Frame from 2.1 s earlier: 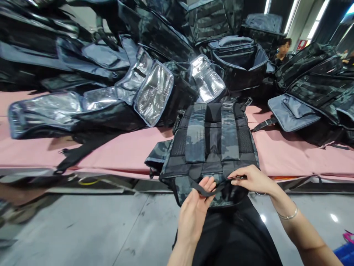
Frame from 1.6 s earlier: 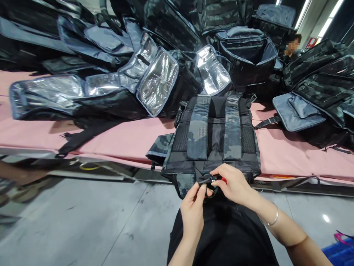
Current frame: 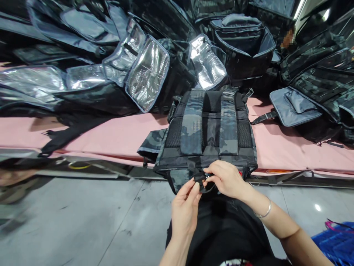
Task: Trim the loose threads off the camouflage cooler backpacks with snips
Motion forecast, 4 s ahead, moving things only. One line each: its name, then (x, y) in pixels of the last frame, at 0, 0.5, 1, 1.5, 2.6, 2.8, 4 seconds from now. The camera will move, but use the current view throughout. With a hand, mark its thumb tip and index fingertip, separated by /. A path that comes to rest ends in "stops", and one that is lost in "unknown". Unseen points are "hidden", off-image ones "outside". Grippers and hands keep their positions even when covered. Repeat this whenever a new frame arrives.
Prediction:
red-handled thread snips: (209, 176) (213, 173) (242, 166) (238, 183) (239, 180) (239, 181) (236, 179)
left hand: (199, 185)/(196, 180) (199, 185)/(197, 179) (199, 187)/(189, 177) (219, 179)/(217, 176) (221, 181)/(220, 178) (221, 181)/(219, 178) (217, 179)/(215, 176)
right hand: (208, 177)/(205, 174) (212, 173)/(209, 174) (238, 167)/(238, 161) (234, 186)/(235, 179) (237, 181)/(236, 180) (236, 182)/(236, 178) (233, 181)/(233, 176)

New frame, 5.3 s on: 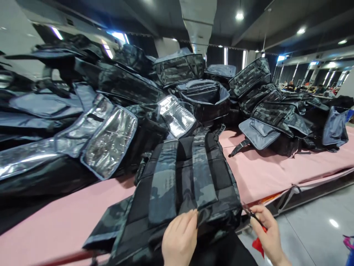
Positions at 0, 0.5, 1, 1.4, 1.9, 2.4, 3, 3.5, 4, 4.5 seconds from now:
camouflage cooler backpack: (180, 194) (180, 194) (180, 194) (185, 188) (186, 187) (181, 197) (178, 202) stops
red-handled thread snips: (256, 224) (249, 203) (244, 187) (247, 195) (249, 197) (250, 202) (248, 206) (244, 216) (237, 217) (233, 217)

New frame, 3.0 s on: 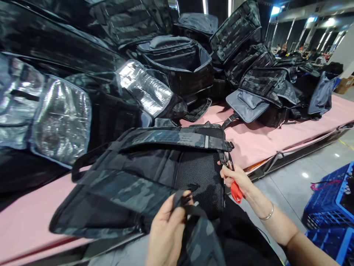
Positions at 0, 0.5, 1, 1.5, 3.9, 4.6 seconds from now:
camouflage cooler backpack: (152, 185) (154, 185) (151, 185) (153, 184) (159, 182) (155, 188)
red-handled thread snips: (233, 177) (228, 188) (221, 189) (217, 190) (233, 210) (231, 210)
left hand: (175, 207)/(180, 195) (193, 211)/(183, 204) (195, 208)/(187, 203) (193, 206)/(187, 203) (197, 228)/(199, 215) (159, 262)/(161, 245)
right hand: (222, 168)/(222, 169) (214, 178)/(218, 181) (207, 182)/(215, 183) (202, 187)/(209, 186) (222, 211)/(219, 200) (220, 215)/(218, 199)

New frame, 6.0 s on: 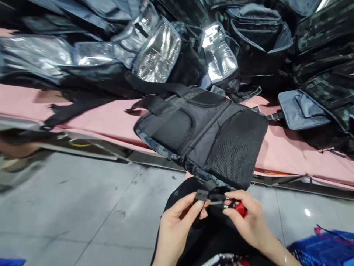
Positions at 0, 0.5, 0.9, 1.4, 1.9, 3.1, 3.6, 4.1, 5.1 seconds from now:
camouflage cooler backpack: (204, 137) (202, 135) (201, 135) (203, 134) (201, 134) hidden hidden (202, 147) (210, 147)
red-handled thread snips: (230, 204) (227, 202) (226, 202) (237, 202) (236, 202) (231, 204) (250, 148) (240, 115) (231, 120)
left hand: (201, 203)/(203, 198) (206, 208)/(206, 202) (206, 208)/(206, 203) (216, 213)/(218, 216) (221, 218)/(221, 214) unknown
right hand: (227, 209)/(226, 199) (225, 204)/(222, 203) (225, 206)/(223, 202) (230, 208)/(230, 199) (225, 203)/(230, 207) (237, 208)/(233, 204) (247, 151)/(246, 147) (236, 112)/(237, 111) (229, 120)/(230, 119)

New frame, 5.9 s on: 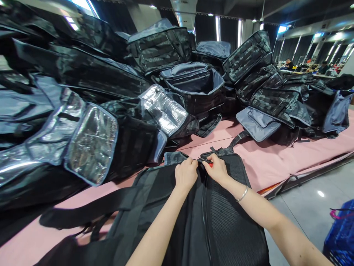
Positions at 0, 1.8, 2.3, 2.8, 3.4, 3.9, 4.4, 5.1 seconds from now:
camouflage cooler backpack: (191, 216) (195, 200) (193, 203) (193, 225) (172, 241) (171, 240) (168, 246) (165, 253)
red-handled thread snips: (206, 162) (237, 157) (237, 160) (241, 159) (211, 245) (211, 244) (214, 251) hidden
left hand: (196, 164)/(197, 166) (213, 152)/(211, 155) (195, 135)/(199, 136) unknown
right hand: (205, 163)/(207, 161) (234, 155)/(234, 154) (235, 157)/(233, 154) (237, 157)/(238, 154) (210, 256)/(207, 243) (210, 254)/(208, 242) (212, 262)/(211, 253) unknown

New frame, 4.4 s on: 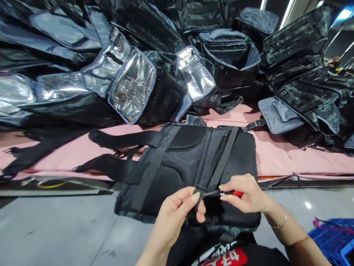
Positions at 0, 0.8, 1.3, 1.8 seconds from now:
left hand: (203, 194)/(201, 208) (202, 208)/(203, 216) unknown

